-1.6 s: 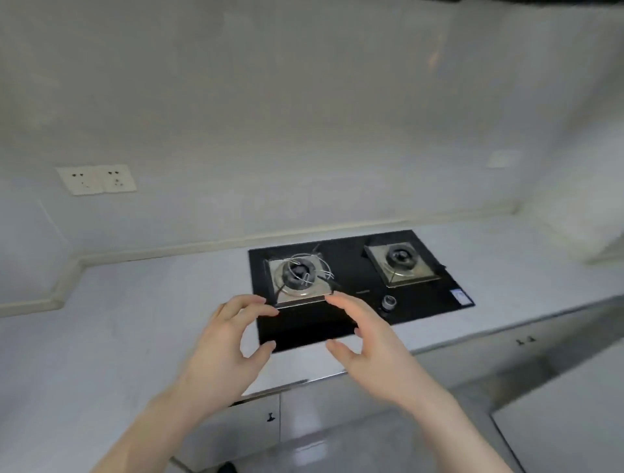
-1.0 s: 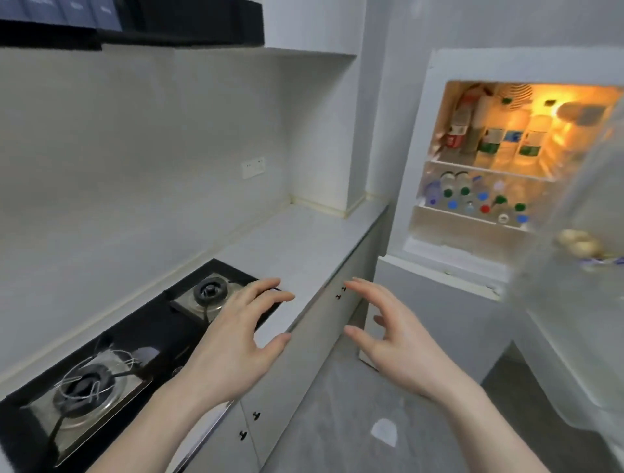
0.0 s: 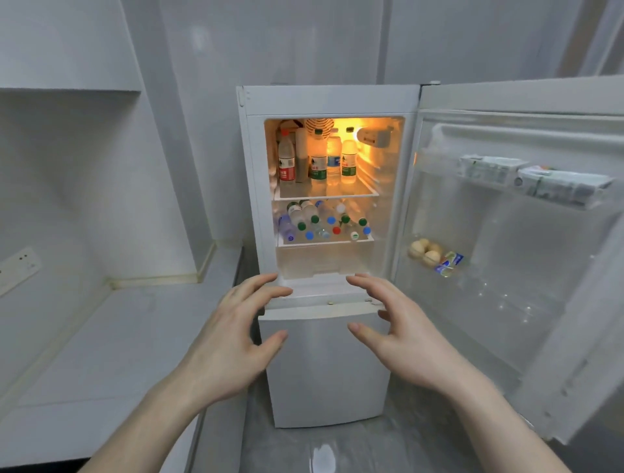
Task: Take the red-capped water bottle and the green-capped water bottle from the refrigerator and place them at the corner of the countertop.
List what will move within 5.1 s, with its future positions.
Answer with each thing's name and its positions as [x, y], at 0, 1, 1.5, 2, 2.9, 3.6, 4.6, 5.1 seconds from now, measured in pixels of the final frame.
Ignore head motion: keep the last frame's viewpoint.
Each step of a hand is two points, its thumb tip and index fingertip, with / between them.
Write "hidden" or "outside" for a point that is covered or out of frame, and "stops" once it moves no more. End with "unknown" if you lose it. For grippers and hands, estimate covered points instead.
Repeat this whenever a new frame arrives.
red-capped water bottle: [287, 158] [287, 158] [287, 158] [287, 158] [290, 160] [302, 168] [287, 190] [253, 265]
green-capped water bottle: [318, 159] [318, 159] [318, 159] [318, 159] [319, 160] [324, 163] [320, 176] [288, 235]
left hand: [287, 329]/[293, 291] [323, 203]/[326, 183] [315, 179]/[311, 163] [309, 154]/[295, 142] [300, 144]/[291, 136] [310, 162]/[303, 152] [294, 179]/[287, 163] [264, 242]/[256, 227]
right hand: [352, 320]/[349, 274] [356, 199]/[353, 177] [336, 181]/[338, 163] [322, 161]/[331, 143] [309, 147]/[319, 137] [316, 158]/[324, 152] [311, 170]/[319, 155] [283, 232]/[279, 217]

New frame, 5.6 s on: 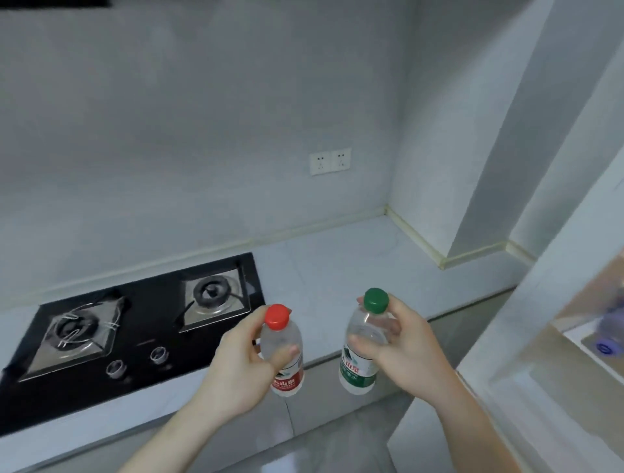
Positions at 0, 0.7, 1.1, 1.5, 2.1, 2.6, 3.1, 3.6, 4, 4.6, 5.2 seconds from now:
red-capped water bottle: [282, 351] outside outside outside outside outside outside outside outside outside outside
green-capped water bottle: [365, 341] [110, 382] outside outside outside outside outside outside outside outside outside
left hand: [291, 346]/[290, 317] [6, 427]/outside outside outside outside outside outside outside outside outside outside
right hand: [351, 341]/[354, 312] [78, 391]/[77, 348] outside outside outside outside outside outside outside outside outside

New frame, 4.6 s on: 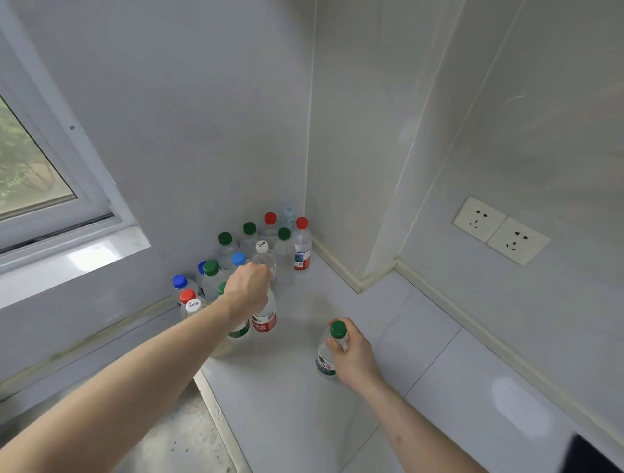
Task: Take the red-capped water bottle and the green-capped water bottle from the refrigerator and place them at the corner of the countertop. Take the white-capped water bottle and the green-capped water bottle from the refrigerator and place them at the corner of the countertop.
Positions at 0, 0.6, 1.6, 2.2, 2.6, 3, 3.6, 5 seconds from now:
red-capped water bottle: [263, 310] [261, 307] [257, 300] [255, 296] [255, 297] [257, 299] [256, 296] [264, 322]
green-capped water bottle: [331, 351] [323, 328] [281, 287] [274, 281] [274, 281] [274, 281] [275, 280] [285, 304]
left hand: [254, 287]/[259, 288] [255, 288]/[259, 284] [251, 283]/[256, 279] [252, 276]/[254, 273] [251, 276]/[251, 276] [253, 276]/[254, 274] [254, 277]/[249, 276] [365, 385]/[380, 362]
right hand: [332, 339]/[331, 329] [321, 319]/[322, 311] [280, 282]/[279, 272] [273, 275]/[273, 261] [273, 280]/[275, 261] [279, 284]/[283, 266] [279, 286]/[285, 267] [417, 410]/[423, 367]

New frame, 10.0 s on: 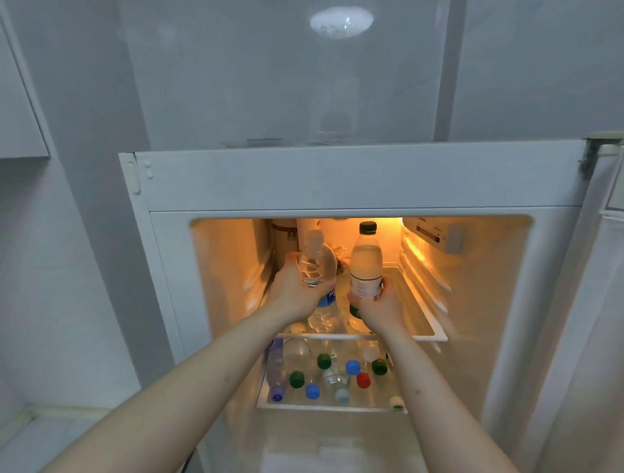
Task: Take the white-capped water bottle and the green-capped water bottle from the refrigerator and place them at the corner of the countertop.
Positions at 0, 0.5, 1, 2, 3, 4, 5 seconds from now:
white-capped water bottle with blue label: [320, 279] [247, 369] hidden hidden hidden hidden hidden
green-capped water bottle: [366, 276] [337, 338] outside hidden hidden hidden hidden
left hand: [335, 282]/[310, 262] [264, 378]/[243, 333] unknown
right hand: [349, 295]/[367, 279] [307, 364]/[334, 327] outside unknown

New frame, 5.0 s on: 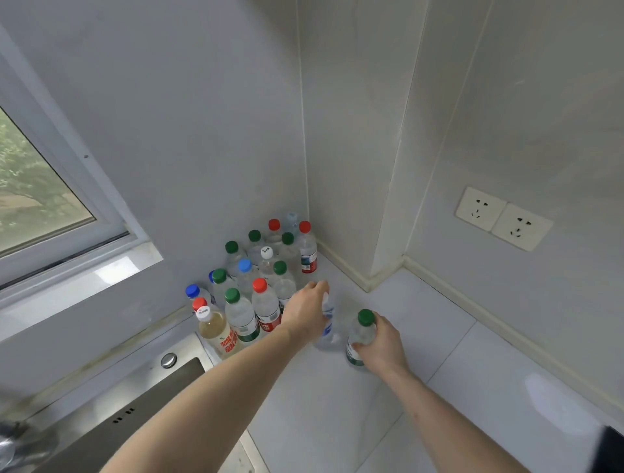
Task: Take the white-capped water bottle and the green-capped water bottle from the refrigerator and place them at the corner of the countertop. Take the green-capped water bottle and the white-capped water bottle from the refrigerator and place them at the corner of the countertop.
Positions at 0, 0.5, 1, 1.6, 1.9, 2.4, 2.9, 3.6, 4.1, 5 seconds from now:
white-capped water bottle with blue label: [325, 317] [318, 283] [315, 281] [312, 282] [313, 281] [309, 272] [304, 276] [304, 276] hidden hidden
green-capped water bottle: [361, 337] [356, 305] [342, 277] [325, 263] [323, 259] [322, 261] [322, 264] [322, 264] hidden hidden
left hand: [326, 315]/[327, 291] [315, 285]/[317, 265] [311, 274]/[312, 258] [299, 267]/[307, 254] [302, 266]/[308, 254] [297, 280]/[303, 255] [298, 322]/[307, 288] [463, 459]/[504, 433] unknown
right hand: [352, 344]/[362, 321] [347, 309]/[356, 288] [334, 282]/[341, 266] [315, 259]/[318, 255] [315, 259]/[315, 247] [327, 272]/[327, 251] [350, 320]/[343, 294] outside unknown

